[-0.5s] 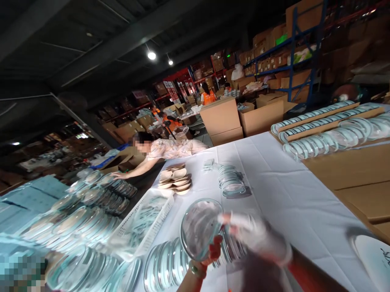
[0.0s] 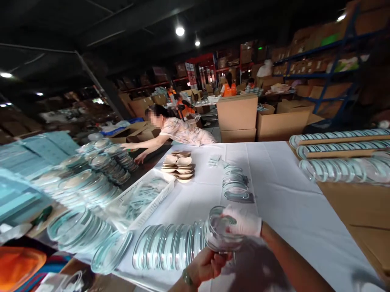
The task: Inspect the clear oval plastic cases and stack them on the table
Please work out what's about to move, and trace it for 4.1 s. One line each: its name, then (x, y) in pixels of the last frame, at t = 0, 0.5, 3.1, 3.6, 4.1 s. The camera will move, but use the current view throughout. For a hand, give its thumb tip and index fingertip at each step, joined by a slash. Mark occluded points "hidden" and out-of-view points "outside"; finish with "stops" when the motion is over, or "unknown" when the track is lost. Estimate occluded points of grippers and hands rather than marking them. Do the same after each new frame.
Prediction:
bunch of clear oval plastic cases: (222, 230) (227, 220) (233, 194) stops
bunch of clear oval plastic cases: hidden hidden (183, 257) (193, 273) (207, 261)
left hand: (228, 249)/(232, 249) (219, 197)/(226, 201) unknown
right hand: (224, 223)/(221, 221) (237, 210)/(235, 200) (192, 267)/(191, 255) unknown

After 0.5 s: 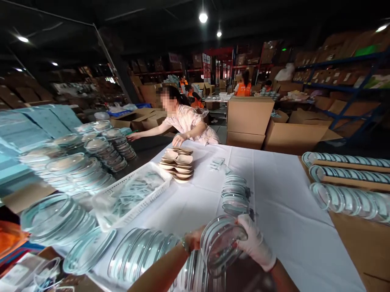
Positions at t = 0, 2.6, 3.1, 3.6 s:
bunch of clear oval plastic cases: (222, 244) (232, 209) stops
right hand: (236, 235)/(235, 221) outside unknown

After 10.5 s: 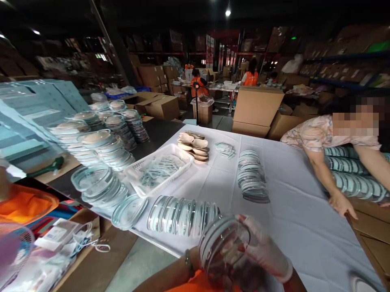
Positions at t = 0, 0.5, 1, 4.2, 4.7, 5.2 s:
bunch of clear oval plastic cases: (224, 247) (273, 210) (264, 192) stops
bunch of clear oval plastic cases: (210, 217) (210, 217) (210, 218) (241, 220) (257, 216) (258, 202)
right hand: (236, 236)/(236, 212) (275, 216)/(269, 213) (215, 215)/(217, 201) (256, 217)/(253, 218) (272, 214)/(268, 211) (226, 207)/(228, 198)

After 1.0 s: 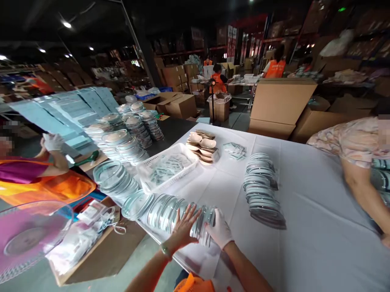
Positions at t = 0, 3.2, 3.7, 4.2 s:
bunch of clear oval plastic cases: (206, 225) (233, 238) (259, 235) (262, 217)
left hand: (193, 244)/(200, 211) (214, 219)/(223, 230) (206, 222)/(209, 222) (181, 226)/(181, 198)
right hand: (211, 224)/(217, 208) (251, 239)/(248, 239) (277, 237)/(272, 231) (223, 218)/(228, 208)

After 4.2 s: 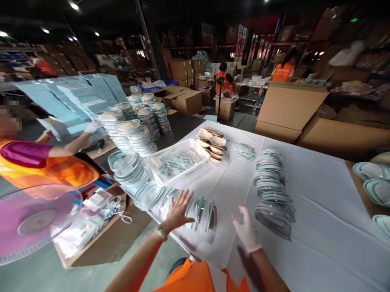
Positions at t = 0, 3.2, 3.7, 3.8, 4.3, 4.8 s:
bunch of clear oval plastic cases: (205, 216) (192, 236) (190, 236) (197, 237) (209, 219) (246, 273)
left hand: (193, 220)/(193, 193) (187, 201)/(203, 196) (194, 198)/(212, 199) (199, 202)/(212, 198) (220, 231)/(225, 231) unknown

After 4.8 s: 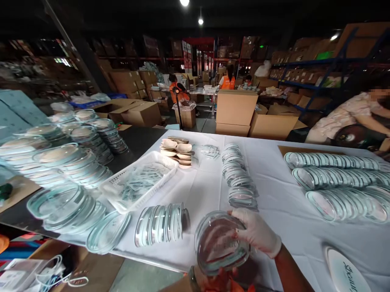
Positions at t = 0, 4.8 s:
right hand: (230, 233)/(225, 217) (189, 204)/(190, 196)

